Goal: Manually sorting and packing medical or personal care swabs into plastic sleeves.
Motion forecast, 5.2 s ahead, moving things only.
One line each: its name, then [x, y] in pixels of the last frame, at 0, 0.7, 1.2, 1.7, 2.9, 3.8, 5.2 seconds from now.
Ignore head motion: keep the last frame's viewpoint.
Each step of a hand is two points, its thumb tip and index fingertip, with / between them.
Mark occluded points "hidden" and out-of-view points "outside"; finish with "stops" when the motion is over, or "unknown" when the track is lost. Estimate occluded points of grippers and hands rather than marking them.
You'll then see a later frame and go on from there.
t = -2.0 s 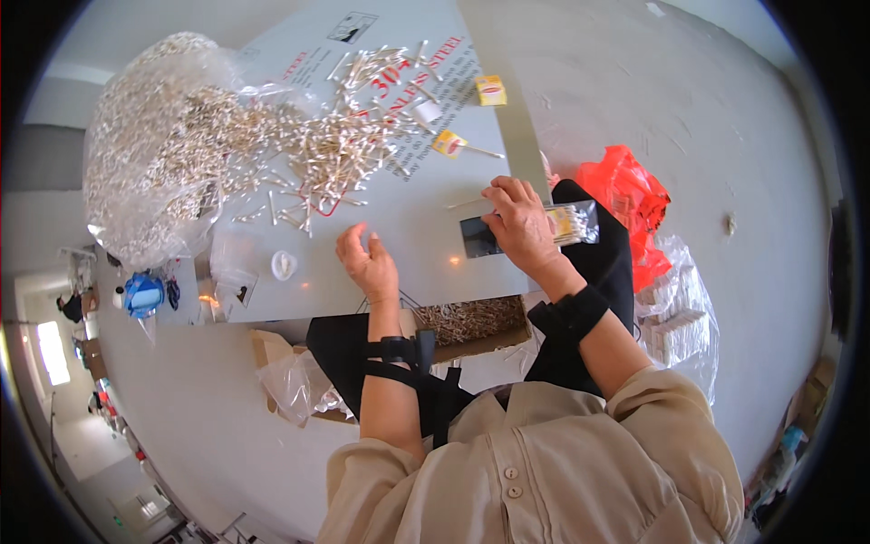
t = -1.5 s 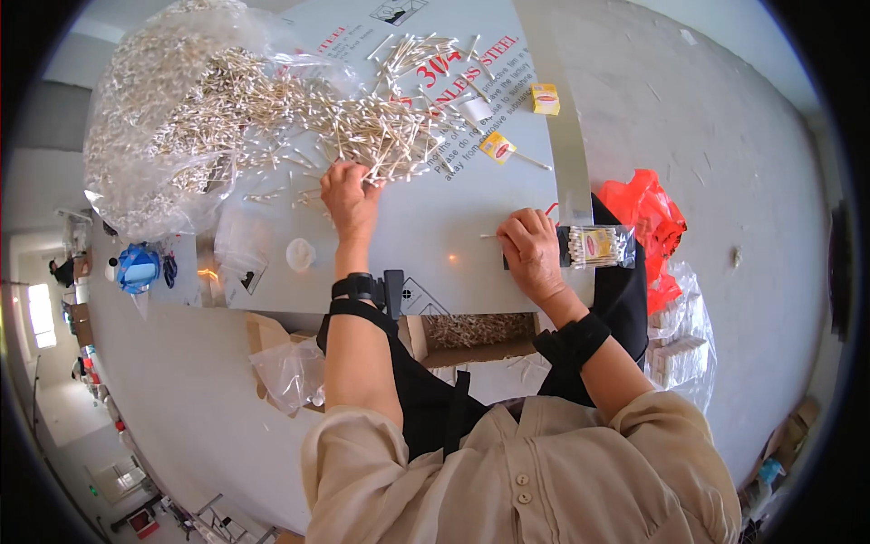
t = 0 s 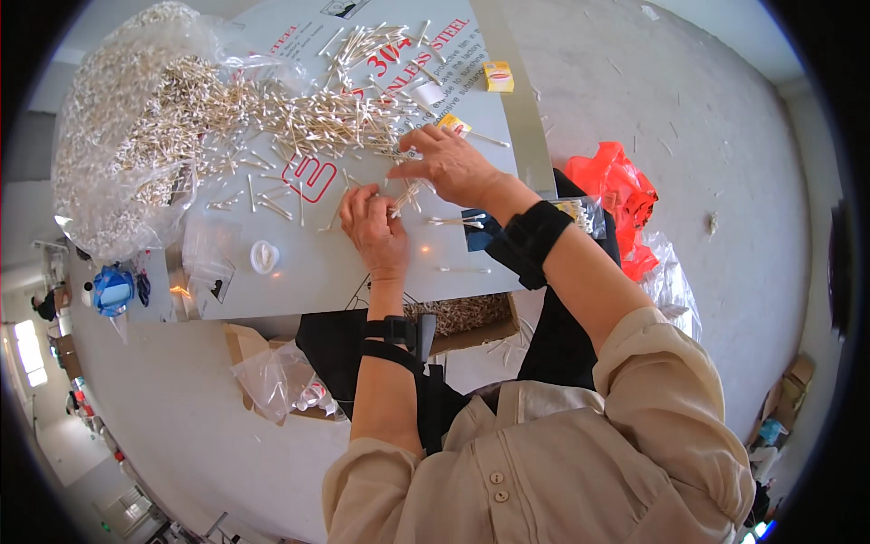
bunch of wooden cotton swabs: [406, 196] [418, 203] [430, 219] [452, 223] [442, 224] [475, 218] [461, 215]
left hand: [390, 213]/[390, 202] [450, 254]/[441, 247] [386, 220]/[382, 216] [417, 224]/[412, 196] [447, 240]/[420, 188] [484, 255]/[461, 207] [439, 253]/[441, 247]
right hand: [426, 175]/[401, 176] [453, 194]/[450, 189] [461, 214]/[461, 210] [490, 215]/[490, 197] [461, 224]/[465, 209] [479, 187]/[482, 179] [491, 224]/[492, 221]

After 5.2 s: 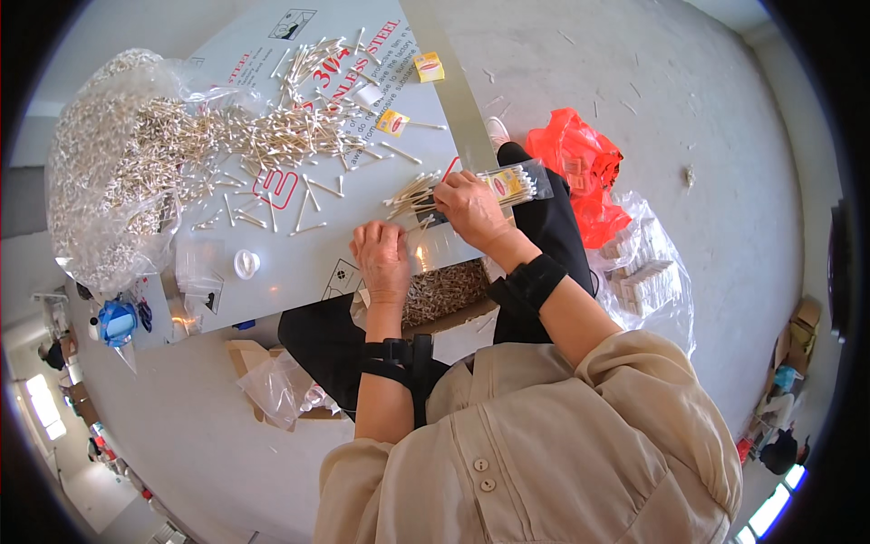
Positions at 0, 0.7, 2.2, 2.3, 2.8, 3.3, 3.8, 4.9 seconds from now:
left hand: [401, 238]/[400, 232] [425, 249]/[417, 242] [397, 226]/[397, 214] [403, 217]/[396, 192] [430, 219]/[405, 177] [408, 202]/[401, 174] [407, 212]/[407, 200] [393, 209]/[394, 201]
right hand: [444, 203]/[444, 200] [439, 203]/[439, 198] [445, 230]/[448, 226] [445, 226]/[448, 219] [449, 198]/[449, 173] [440, 171]/[430, 159] [445, 183]/[441, 180] [441, 190]/[441, 188]

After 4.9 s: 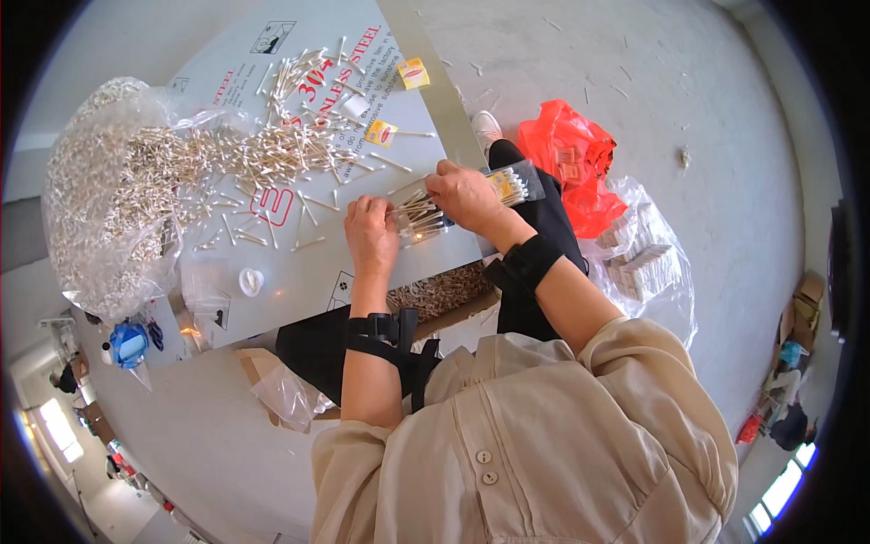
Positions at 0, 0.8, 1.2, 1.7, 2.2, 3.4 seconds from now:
left hand: [390, 216]/[390, 209] [386, 208]/[387, 204] [394, 206]/[391, 203] [398, 207]/[394, 204] [393, 208]/[391, 203] [376, 197]/[371, 173]
right hand: [436, 194]/[436, 192] [435, 179]/[430, 173] [427, 200]/[428, 199] [441, 212]/[441, 208] [441, 203]/[441, 199] [436, 178]/[430, 160]

